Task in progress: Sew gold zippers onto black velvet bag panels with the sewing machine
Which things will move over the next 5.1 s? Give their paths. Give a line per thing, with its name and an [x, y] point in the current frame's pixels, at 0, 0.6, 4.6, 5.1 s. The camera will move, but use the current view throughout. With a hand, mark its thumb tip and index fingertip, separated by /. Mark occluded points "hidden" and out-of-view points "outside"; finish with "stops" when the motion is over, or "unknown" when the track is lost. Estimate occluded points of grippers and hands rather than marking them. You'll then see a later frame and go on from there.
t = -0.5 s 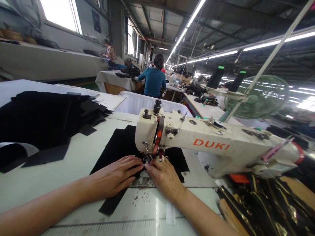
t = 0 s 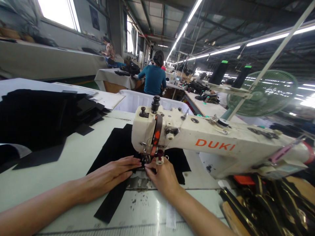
right hand: [147, 168]/[145, 166] [147, 170]/[143, 166] outside/[185, 226] outside

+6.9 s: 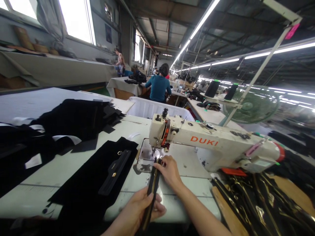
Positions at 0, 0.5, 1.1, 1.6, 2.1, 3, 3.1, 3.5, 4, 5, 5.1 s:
black velvet panel with leather tab and gold rings: [96, 180] [104, 174] [134, 171] [134, 168] [134, 167] [133, 165] [133, 165] [134, 164] [133, 163] [131, 170] [130, 169]
gold zipper on black tape: [153, 190] [156, 185] [155, 181] [154, 177] [154, 176] [153, 177] [153, 177] [154, 177] [155, 178] [156, 175] [153, 180]
left hand: [158, 194]/[159, 193] [135, 149]/[139, 141] [148, 176]/[155, 162] [147, 170]/[156, 169] [145, 169]/[156, 159] [145, 167]/[155, 158] [145, 166]/[155, 157] [145, 166]/[155, 158] [145, 166]/[156, 159] [140, 196]/[149, 183] [137, 177]/[139, 179]
right hand: [155, 163]/[159, 167] [154, 167]/[152, 166] [154, 178]/[151, 164] [155, 175]/[152, 165] [156, 175]/[152, 164] [158, 165]/[153, 158] [158, 165]/[153, 158] [158, 165]/[153, 158] [160, 165]/[153, 158] [157, 226]/[149, 190] [154, 211]/[147, 193]

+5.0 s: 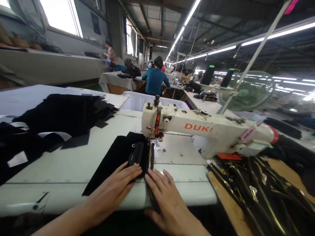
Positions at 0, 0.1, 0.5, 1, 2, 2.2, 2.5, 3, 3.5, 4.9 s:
gold zipper on black tape: [151, 165] [148, 170] [161, 149] [156, 159] [149, 168] [147, 170] [148, 170] [147, 170] [148, 163] [147, 166]
left hand: [134, 185]/[144, 172] [129, 167]/[133, 169] [130, 157]/[126, 168] [130, 173]/[138, 162] [121, 196]/[136, 179] [122, 192]/[138, 180] [118, 203]/[145, 185] [127, 208]/[148, 184] [135, 191]/[149, 180] [138, 194]/[153, 172]
right hand: [153, 211]/[143, 179] [149, 198]/[141, 182] [166, 149]/[169, 162] [159, 167]/[158, 172] [149, 196]/[141, 187] [147, 195]/[140, 189] [150, 198]/[142, 192] [155, 199]/[142, 195] [158, 164]/[144, 156] [154, 147]/[155, 147]

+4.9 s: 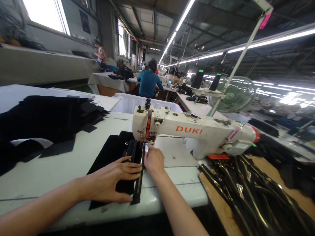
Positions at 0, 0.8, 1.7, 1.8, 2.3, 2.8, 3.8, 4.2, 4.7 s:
black velvet panel with leather tab and gold rings: [116, 163] [113, 163] [119, 144] [119, 143] [121, 140] [120, 139] [168, 156] [165, 169] [165, 166]
gold zipper on black tape: [140, 172] [140, 172] [141, 151] [142, 149] [143, 147] [141, 148] [148, 159] [141, 175] [141, 169]
black velvet panel with strap: hidden hidden hidden hidden hidden [55, 112] [36, 112] [105, 165] [114, 166]
left hand: [129, 203]/[145, 177] [126, 204]/[142, 178] [131, 168]/[143, 155] [131, 166]/[143, 156] [131, 162]/[142, 153] [133, 160]/[141, 152] [66, 116]/[59, 120] [113, 177]/[108, 185] [131, 188]/[138, 159]
right hand: [148, 151]/[149, 150] [149, 147]/[148, 143] [147, 164]/[139, 165] [146, 164]/[138, 164] [148, 162]/[137, 155] [151, 161]/[140, 153] [154, 165]/[149, 156] [140, 170]/[139, 159] [147, 164]/[141, 155]

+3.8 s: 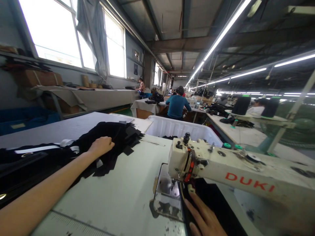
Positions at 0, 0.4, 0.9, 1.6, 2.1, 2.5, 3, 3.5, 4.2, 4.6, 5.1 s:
black velvet panel with leather tab and gold rings: [213, 211] outside [210, 231] [206, 225] [205, 219] [205, 216] [204, 214] [204, 213] [204, 214] [204, 215] [204, 212]
gold zipper on black tape: [183, 206] [176, 233] [177, 223] [175, 219] [175, 215] [175, 213] stops
black velvet panel with strap: [103, 141] [142, 210] [151, 214] [150, 206] [151, 201] [150, 199] [151, 196] [151, 197] [151, 197] [153, 197] [152, 195]
left hand: [117, 142]/[113, 144] [145, 226]/outside outside/[174, 207] [167, 234]/[175, 199] [164, 235]/[177, 198] outside/[176, 201] [163, 234]/[178, 198] outside/[177, 200] outside/[176, 201] [164, 228]/[177, 193] [166, 224]/[177, 193]
right hand: [192, 220]/[185, 202] [175, 223]/[173, 203] [183, 217]/[175, 199] [181, 212]/[177, 198] [180, 212]/[175, 196] [179, 210]/[174, 197] [179, 207]/[174, 197] [180, 205]/[174, 197] [179, 207]/[174, 200] [180, 202]/[174, 194] [182, 202]/[174, 192]

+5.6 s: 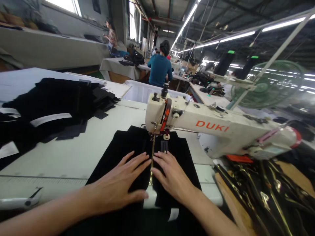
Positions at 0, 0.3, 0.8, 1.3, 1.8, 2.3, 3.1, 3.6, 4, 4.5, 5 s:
black velvet panel with leather tab and gold rings: [177, 163] [179, 160] [179, 163] [178, 164] [178, 163] [178, 164] [178, 160] [176, 152] [176, 145] [176, 140] [177, 140]
gold zipper on black tape: [152, 159] [154, 155] [153, 158] [153, 158] [152, 159] [152, 158] [153, 153] [153, 146] [153, 140] [154, 137] [155, 138]
black velvet panel with strap: [123, 159] [121, 160] [120, 163] [120, 162] [120, 161] [119, 162] [123, 157] [128, 145] [129, 137] [131, 131] [132, 130]
left hand: [145, 188]/[153, 159] [137, 182]/[147, 168] [134, 191]/[148, 173] [127, 195]/[151, 180] [127, 195]/[151, 182] [127, 196]/[151, 182] [130, 194]/[149, 176] [133, 171]/[153, 159] [138, 160]/[154, 150] [140, 150]/[155, 144] [142, 145]/[153, 143]
right hand: [152, 171]/[152, 156] [157, 182]/[150, 172] [159, 187]/[148, 174] [152, 183]/[147, 180] [154, 188]/[150, 175] [151, 183]/[148, 184] [153, 175]/[148, 176] [154, 161]/[149, 160] [155, 153]/[150, 152] [156, 145]/[151, 141] [156, 144]/[154, 141]

